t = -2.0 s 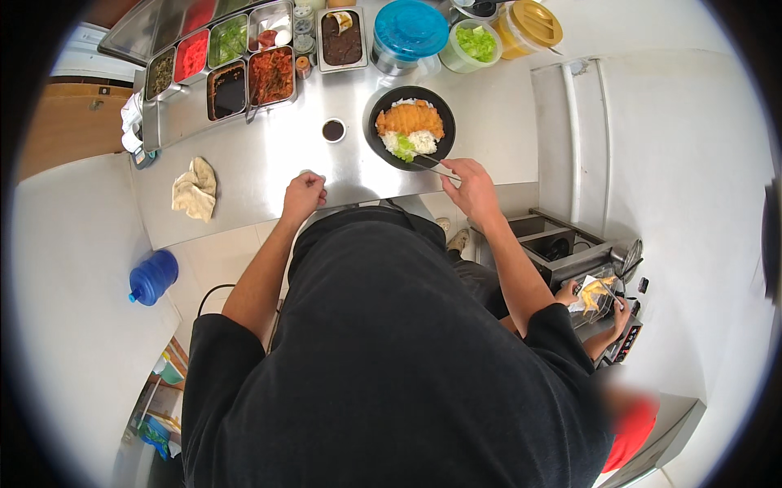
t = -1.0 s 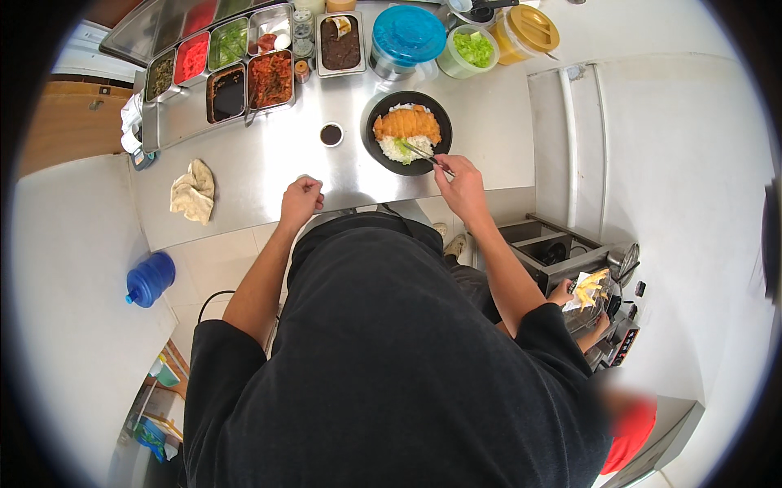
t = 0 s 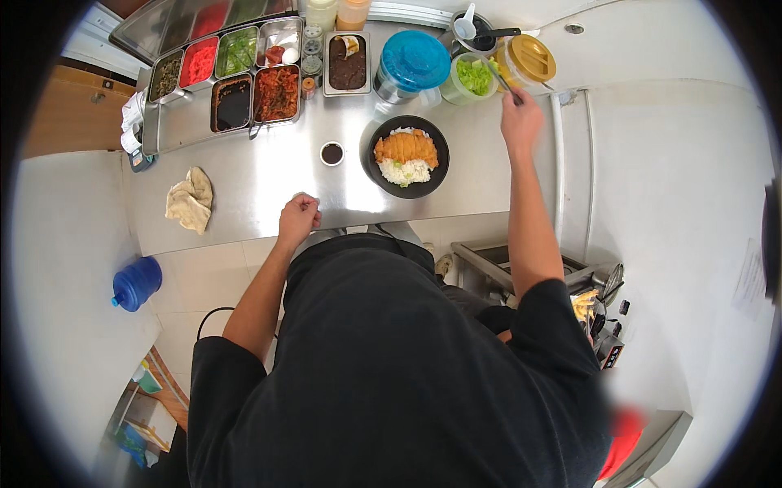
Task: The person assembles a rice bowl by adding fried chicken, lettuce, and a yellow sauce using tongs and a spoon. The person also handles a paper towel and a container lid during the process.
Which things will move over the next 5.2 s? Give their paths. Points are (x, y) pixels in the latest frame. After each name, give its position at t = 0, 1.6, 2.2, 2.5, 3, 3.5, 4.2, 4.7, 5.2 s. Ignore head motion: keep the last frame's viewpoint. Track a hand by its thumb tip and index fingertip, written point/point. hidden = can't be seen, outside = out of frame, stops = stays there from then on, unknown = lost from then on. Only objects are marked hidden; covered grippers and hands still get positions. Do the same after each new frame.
metal tongs: (502, 81) (494, 187) (470, 197) (461, 198) (459, 199) (455, 201) (431, 193) (413, 179) (411, 178)
left hand: (316, 203)/(317, 206) (134, 157)/(125, 151) (133, 142)/(127, 136) (129, 143)/(122, 134) (124, 138)/(123, 134) (120, 135)/(122, 135) (128, 158)/(123, 161) (165, 195)/(155, 193) (173, 197)/(166, 194)
right hand: (505, 97)/(510, 93) (505, 195)/(510, 188) (482, 209)/(488, 199) (475, 209)/(481, 200) (474, 211)/(480, 202) (471, 213)/(477, 204) (440, 207)/(445, 195) (422, 190)/(425, 181) (418, 192)/(421, 182)

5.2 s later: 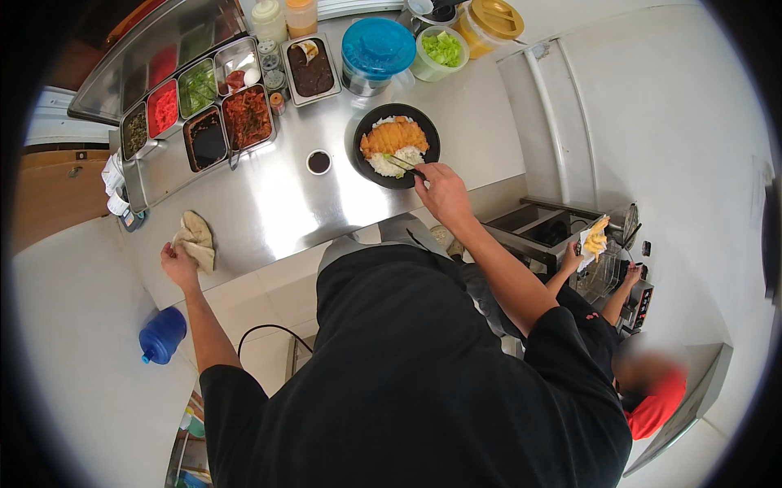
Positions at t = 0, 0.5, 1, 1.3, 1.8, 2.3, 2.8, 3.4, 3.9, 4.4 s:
metal tongs: (408, 167) (426, 181) (421, 186) (424, 186) (488, 46) (457, 53) (468, 60) stops
plastic pitcher of yellow sauce: (486, 29) (486, 29) (486, 29) (486, 29) (486, 29) (486, 29) (472, 35) (497, 73) (509, 75) (506, 71)
round mustard-yellow lid: (497, 17) (497, 17) (497, 17) (497, 17) (497, 17) (497, 17) (480, 21) (501, 63) (504, 55) (520, 123)
clear plastic sheet: hidden hidden hidden hidden hidden (517, 35) (497, 44) (526, 95) (546, 74) (539, 65)
left hand: (176, 243)/(169, 242) (179, 243)/(171, 242) (180, 244)/(172, 243) (180, 245)/(172, 243) (191, 234)/(178, 228) (360, 184)/(351, 168) (491, 130)/(491, 115) (476, 75)/(490, 62) (489, 68)/(498, 57) (484, 65)/(488, 54)
right hand: (418, 180)/(420, 169) (434, 191)/(435, 181) (428, 195)/(433, 186) (433, 196)/(435, 189) (484, 68)/(490, 63) (439, 56)/(447, 48) (485, 17)/(484, 4) (507, 68)/(505, 65) (514, 65)/(506, 66) (527, 121)/(520, 120)

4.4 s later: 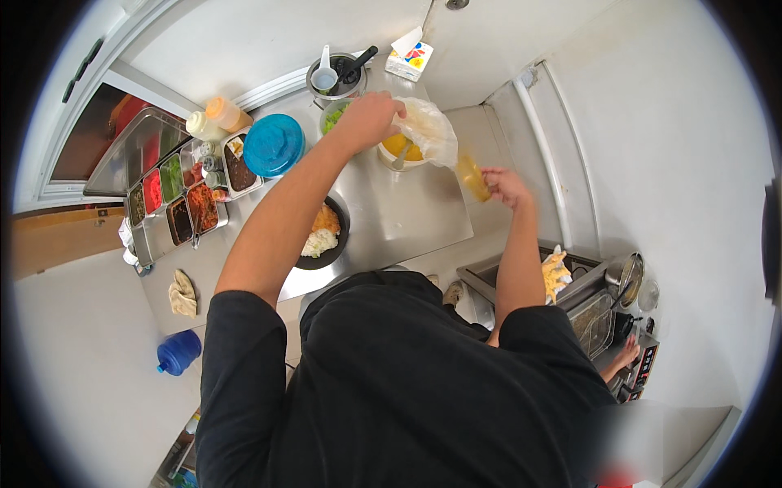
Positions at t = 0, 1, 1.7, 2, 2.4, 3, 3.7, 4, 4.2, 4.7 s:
black bowl of rice and fried chicken: (314, 231) (314, 231) (314, 231) (314, 231) (324, 223) (323, 222) (327, 222) (328, 218) (335, 213) (345, 205)
round mustard-yellow lid: (473, 177) (424, 213) stops
clear plastic sheet: (425, 127) (407, 98) (376, 79) (410, 99) stops
long metal serving spoon: (401, 155) (401, 155) (404, 150) (425, 130) (431, 123) (426, 133) (418, 132) (414, 144) (406, 124) (399, 137)
left hand: (392, 131)/(399, 116) (297, 239)/(290, 224) (358, 121)/(350, 123) (312, 187)/(306, 184) (298, 248)/(295, 243) (301, 249)/(305, 246) (305, 251)/(303, 238) (309, 249)/(306, 237) (314, 243)/(313, 231) (326, 234)/(324, 225)
right hand: (482, 174)/(477, 172) (421, 93)/(421, 87) (410, 157)/(404, 151) (423, 118)/(431, 119) (446, 123)/(445, 123) (425, 127)/(429, 131) (430, 125)/(428, 123) (413, 134)/(421, 142) (416, 109)/(420, 117) (408, 130)/(413, 132)

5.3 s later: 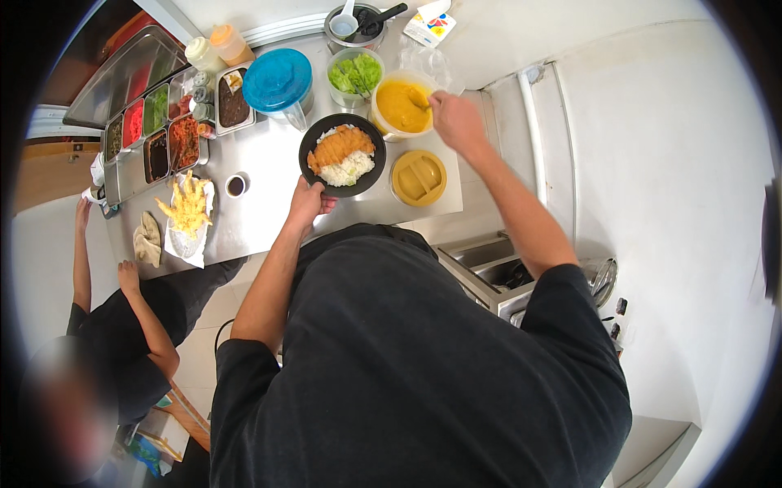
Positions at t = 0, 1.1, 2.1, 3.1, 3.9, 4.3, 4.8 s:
black bowl of rice and fried chicken: (342, 155) (343, 154) (343, 155) (326, 161) (331, 90) (351, 92) (372, 99)
long metal serving spoon: (428, 104) (421, 95) (430, 94) (432, 111) (452, 105) (451, 75) (415, 59)
left hand: (321, 185)/(319, 175) (326, 187)/(327, 179) (327, 187)/(328, 180) (299, 199)/(302, 185) (278, 105)/(279, 116) (298, 77)/(292, 92) (316, 77)/(306, 95)
right hand: (430, 98)/(433, 103) (434, 88)/(434, 92) (433, 89)/(436, 93) (450, 103)/(446, 107) (498, 103)/(486, 106) (509, 71)/(494, 74) (472, 41)/(456, 48)

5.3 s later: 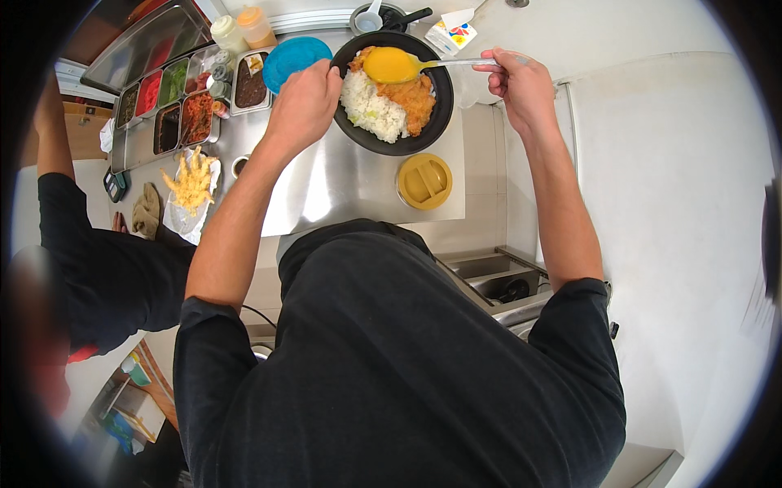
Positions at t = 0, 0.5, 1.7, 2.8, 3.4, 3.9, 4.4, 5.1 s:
black bowl of rice and fried chicken: (391, 94) (393, 87) (393, 81) (383, 95) (382, 78) (380, 74) (379, 71) (368, 73)
long metal serving spoon: (441, 63) (452, 66) (473, 84) (483, 75) (492, 89) (494, 87) (486, 75) (526, 72)
left hand: (337, 68)/(325, 84) (339, 69)/(333, 82) (343, 64)/(333, 79) (340, 50)/(338, 61) (333, 39)/(339, 50) (331, 35)/(337, 46) (328, 36)/(333, 48) (317, 43)/(316, 56)
right hand: (500, 51)/(484, 55) (509, 60)/(493, 63) (534, 72)/(518, 77) (543, 62)/(524, 67) (566, 96)/(546, 90) (567, 96)/(549, 92) (555, 85)/(537, 81) (581, 84)/(564, 82)

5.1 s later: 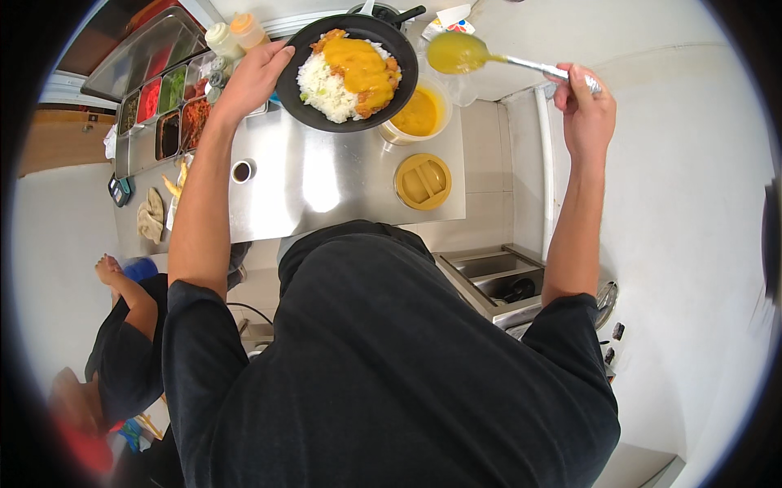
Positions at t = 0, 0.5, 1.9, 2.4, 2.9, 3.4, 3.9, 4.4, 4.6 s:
black bowl of rice and fried chicken: (347, 73) (336, 84) (344, 82) (343, 83) (342, 84) (351, 94) (339, 101) (336, 105) (325, 124)
long metal serving spoon: (508, 60) (450, 107) (427, 72) (449, 64) (437, 62) (397, 28) (471, 57) (446, 93) (437, 91)
left hand: (293, 48)/(295, 60) (287, 61)/(289, 72) (294, 57)/(293, 67) (293, 54)/(299, 63) (294, 53)/(299, 65) (301, 61)/(304, 79) (293, 75)/(291, 90) (286, 86)/(285, 96) (274, 117)/(278, 122)
right hand: (568, 69)/(550, 68) (473, 99)/(470, 103) (480, 63)/(465, 66) (510, 61)/(495, 60) (501, 57)/(486, 56) (453, 22)/(438, 22) (505, 52)/(497, 56) (463, 91)/(462, 93) (452, 91)/(453, 88)

